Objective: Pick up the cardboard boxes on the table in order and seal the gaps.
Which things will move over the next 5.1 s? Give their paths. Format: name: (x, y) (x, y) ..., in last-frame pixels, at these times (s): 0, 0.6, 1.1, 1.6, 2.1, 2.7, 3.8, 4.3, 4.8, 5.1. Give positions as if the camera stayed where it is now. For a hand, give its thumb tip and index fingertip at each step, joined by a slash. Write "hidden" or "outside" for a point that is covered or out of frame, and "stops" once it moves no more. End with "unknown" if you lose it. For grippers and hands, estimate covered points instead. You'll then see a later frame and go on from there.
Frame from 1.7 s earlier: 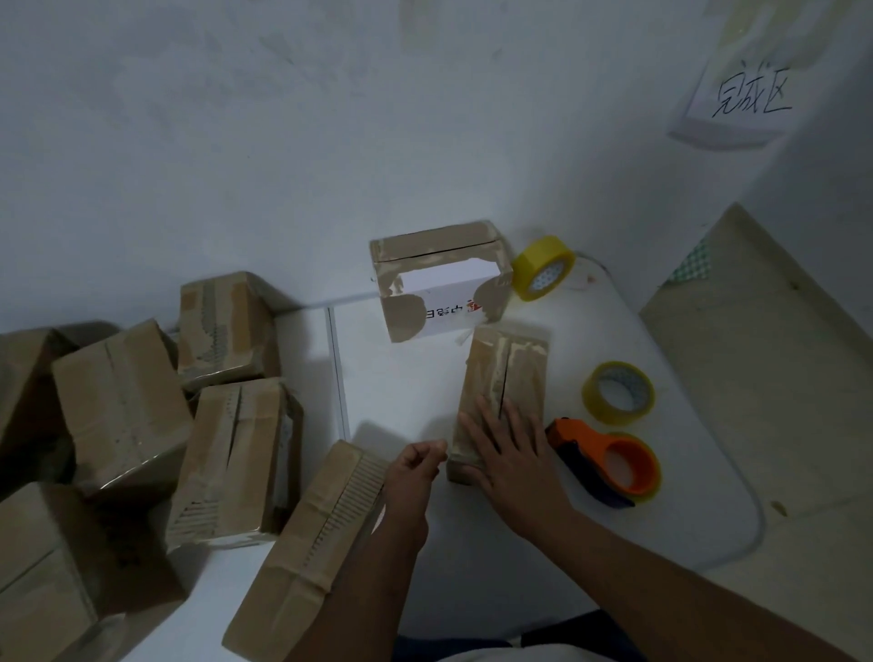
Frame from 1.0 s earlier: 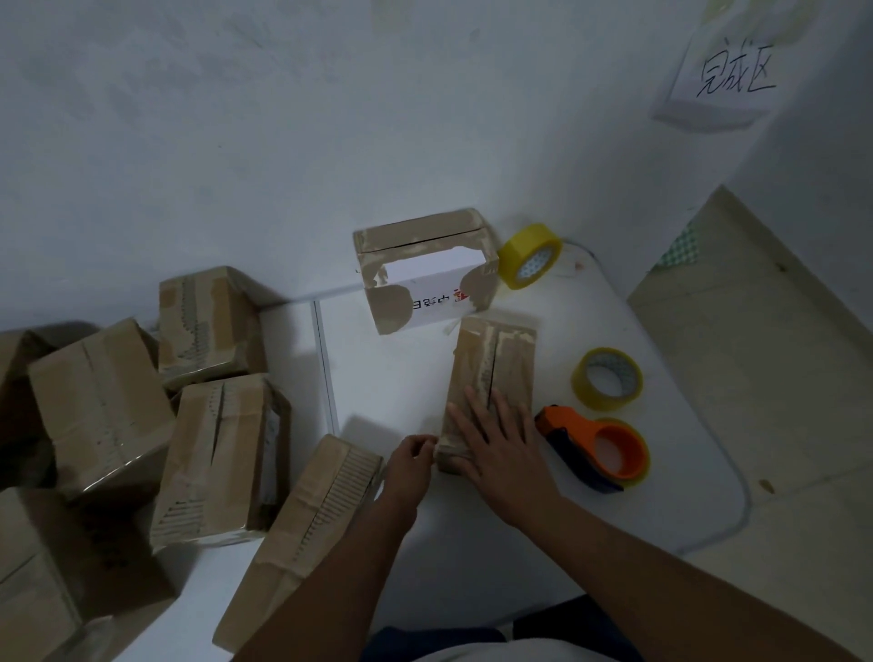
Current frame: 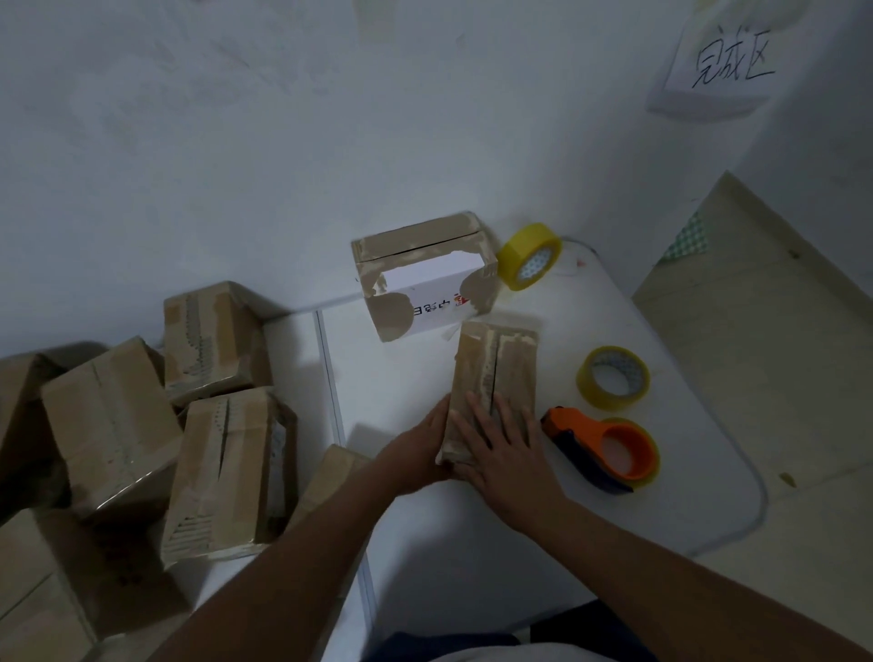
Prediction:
small brown cardboard box: (491, 389) (489, 393) (484, 405) (446, 414) (429, 415) (347, 376) (293, 341) stops
cardboard box with white label: (426, 274) (426, 274) (426, 274) (426, 274) (426, 274) (426, 274) (427, 302) (466, 372) (469, 374) (479, 384)
orange and blue tape dispenser: (602, 449) (602, 449) (602, 449) (602, 449) (602, 449) (602, 449) (602, 449) (602, 449) (601, 442) (616, 409)
left hand: (470, 475)/(452, 390) (433, 448)/(429, 417) (470, 345)/(466, 335) (433, 376)/(409, 337) (406, 438)/(455, 377) (415, 393)/(406, 345) (378, 319)/(357, 290) (412, 397)/(396, 355) (437, 377)/(427, 357) (447, 386)/(442, 363)
right hand: (461, 465)/(464, 418) (461, 451)/(456, 409) (516, 404)/(529, 370) (497, 406)/(468, 356) (497, 391)/(495, 370) (470, 377)/(471, 367) (489, 299)/(494, 303) (568, 411)/(563, 397) (583, 451)/(606, 449) (643, 410)/(648, 430)

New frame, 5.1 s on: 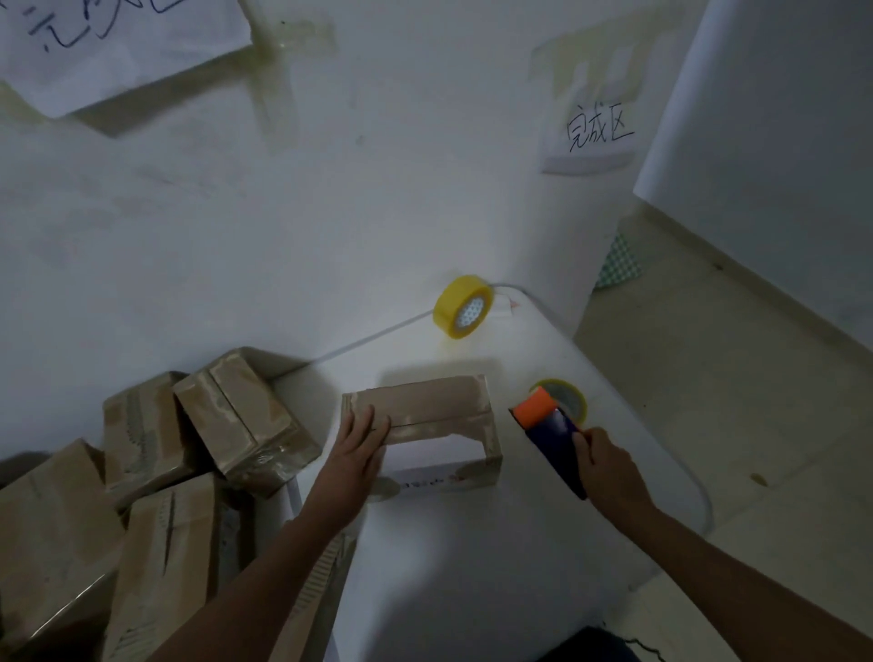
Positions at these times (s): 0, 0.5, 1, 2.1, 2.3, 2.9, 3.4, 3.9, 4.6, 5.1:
cardboard box with white label: (420, 435) (472, 473) (470, 472) (470, 472) (470, 472) (470, 472) (472, 469) (478, 471) (476, 457) (454, 439)
orange and blue tape dispenser: (552, 440) (488, 427) (484, 433) (486, 437) (480, 438) (477, 441) (476, 441) (483, 441) (578, 458) (549, 464)
left hand: (387, 443)/(386, 420) (431, 465)/(442, 441) (417, 404)/(441, 424) (353, 426)/(358, 430) (363, 435)/(365, 437) (384, 458)/(376, 465) (398, 438)/(410, 435) (437, 500)/(437, 404) (431, 486)/(437, 397) (448, 440)/(431, 398)
right hand: (574, 436)/(581, 455) (493, 390)/(517, 422) (494, 402)/(514, 427) (475, 403)/(514, 420) (469, 403)/(508, 420) (468, 407)/(506, 422) (465, 406)/(504, 421) (465, 405)/(515, 421) (556, 431)/(608, 445) (536, 429)/(582, 453)

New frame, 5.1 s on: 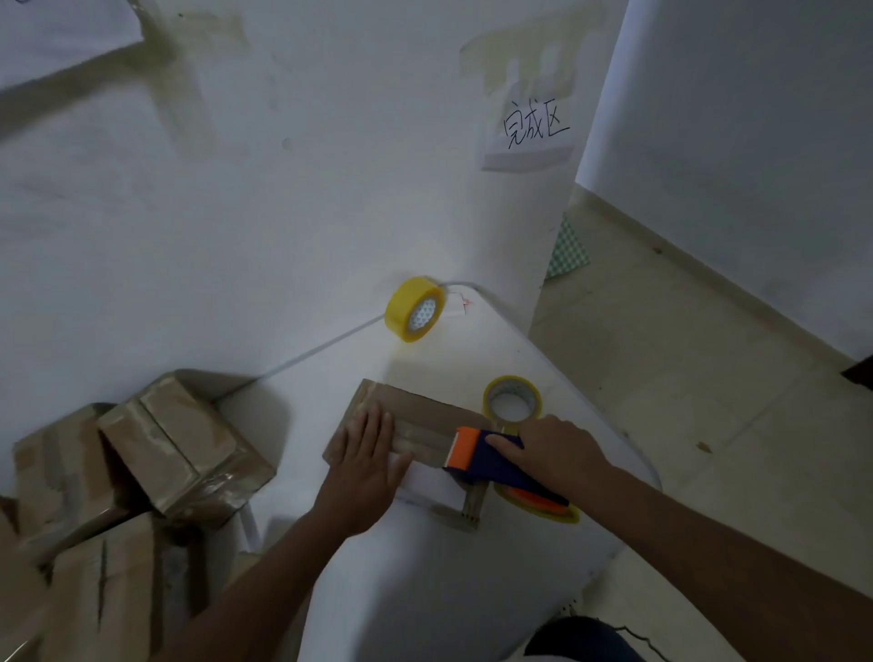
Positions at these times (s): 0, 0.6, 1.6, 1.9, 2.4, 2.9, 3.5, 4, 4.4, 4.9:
cardboard box with white label: (409, 452) (379, 429) (382, 428) (383, 430) (380, 427) (380, 424) (378, 432) (386, 439) (388, 440) (408, 419)
orange and blue tape dispenser: (505, 468) (452, 468) (497, 496) (520, 515) (505, 504) (518, 487) (515, 484) (503, 483) (508, 487) (519, 432)
left hand: (403, 454)/(384, 410) (368, 422)/(351, 397) (418, 442)/(387, 401) (417, 442)/(385, 403) (440, 473)/(427, 426) (437, 464)/(430, 425) (396, 535)/(401, 445) (385, 532)/(404, 450) (371, 540)/(386, 470) (386, 490)/(405, 436)
right hand: (490, 433)/(536, 454) (443, 436)/(484, 462) (500, 477)/(531, 500) (521, 490)/(553, 518) (497, 478)/(503, 474) (506, 454)/(522, 453) (473, 511)/(444, 515) (484, 486)/(482, 485) (489, 514)/(501, 491) (537, 429)/(541, 437)

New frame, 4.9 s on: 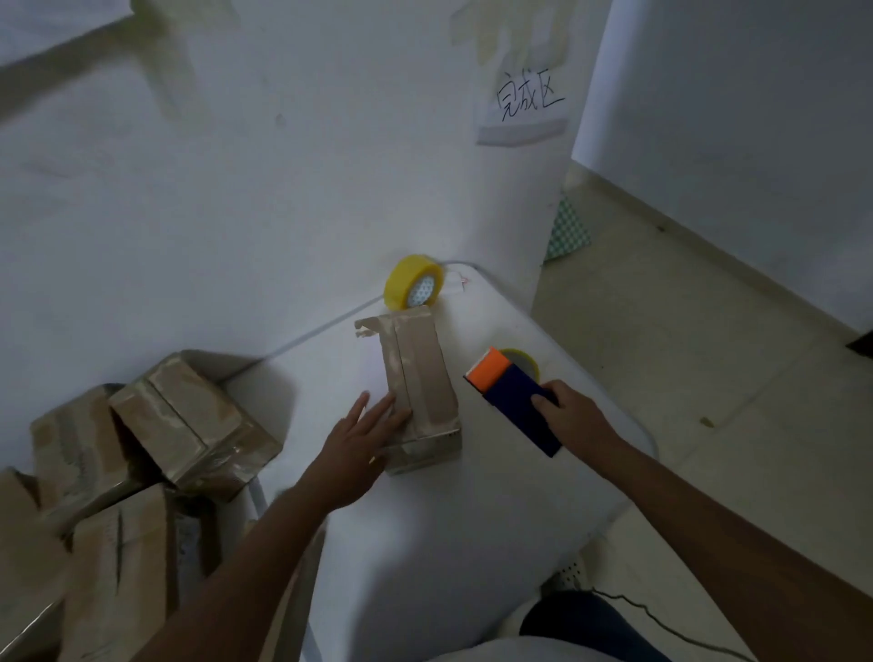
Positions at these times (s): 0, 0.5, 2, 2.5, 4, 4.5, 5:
orange and blue tape dispenser: (516, 397) (489, 413) (490, 431) (521, 417) (486, 439) stops
left hand: (388, 457)/(405, 405) (421, 384)/(441, 397) (400, 420)/(411, 421) (344, 441)/(351, 447) (358, 420)/(342, 450) (318, 420)/(334, 438) (424, 405)/(427, 376)
right hand: (533, 395)/(538, 403) (493, 388)/(515, 395) (476, 396)/(511, 415) (501, 394)/(548, 394) (465, 411)/(511, 423) (469, 414)/(511, 433) (469, 414)/(513, 432)

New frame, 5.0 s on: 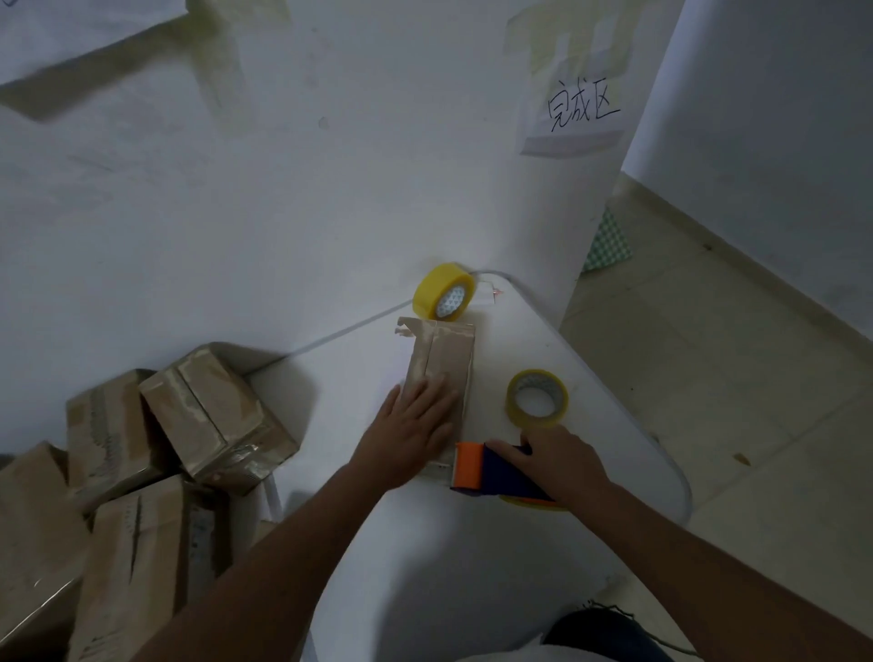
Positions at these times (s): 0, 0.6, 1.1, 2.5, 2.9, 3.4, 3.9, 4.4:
cardboard box with white label: (426, 396) (424, 395) (403, 404) stops
orange and blue tape dispenser: (505, 472) (536, 480) (540, 465) (564, 472) stops
left hand: (445, 425)/(451, 394) (441, 428)/(446, 393) (447, 433)/(452, 418) (452, 440)/(460, 434) (437, 455)/(436, 414) (437, 470)/(440, 420) (448, 465)/(441, 416) (440, 470)/(441, 419)
right hand: (491, 440)/(537, 464) (527, 451)/(575, 473) (533, 441)/(560, 442) (482, 451)/(481, 459) (489, 452)/(485, 459) (489, 442)/(485, 461) (486, 434)/(487, 454) (459, 423)/(457, 440)

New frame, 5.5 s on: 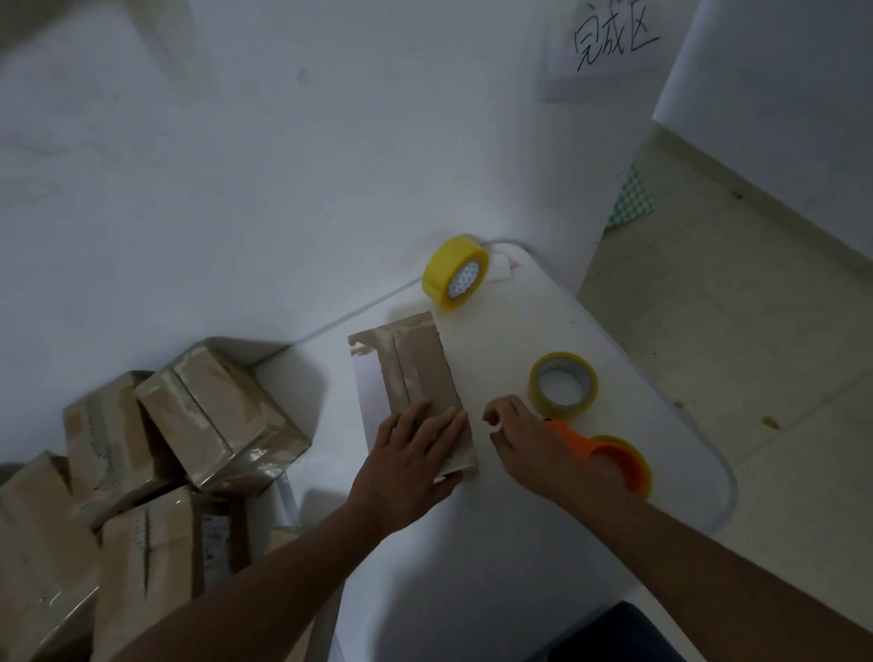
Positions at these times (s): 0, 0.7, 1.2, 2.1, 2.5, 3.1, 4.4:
cardboard box with white label: (411, 396) (408, 401) (409, 400) (420, 409) (418, 410) (419, 411) (407, 426)
left hand: (460, 474)/(456, 414) (391, 394)/(392, 363) (323, 478)/(368, 477) (369, 474)/(377, 475) (364, 483)/(368, 473) (371, 498)/(373, 443) (373, 485)/(380, 396)
right hand: (491, 432)/(486, 419) (481, 448)/(480, 431) (396, 477)/(394, 419) (400, 490)/(398, 433) (404, 490)/(402, 432) (405, 495)/(405, 437) (501, 426)/(510, 390)

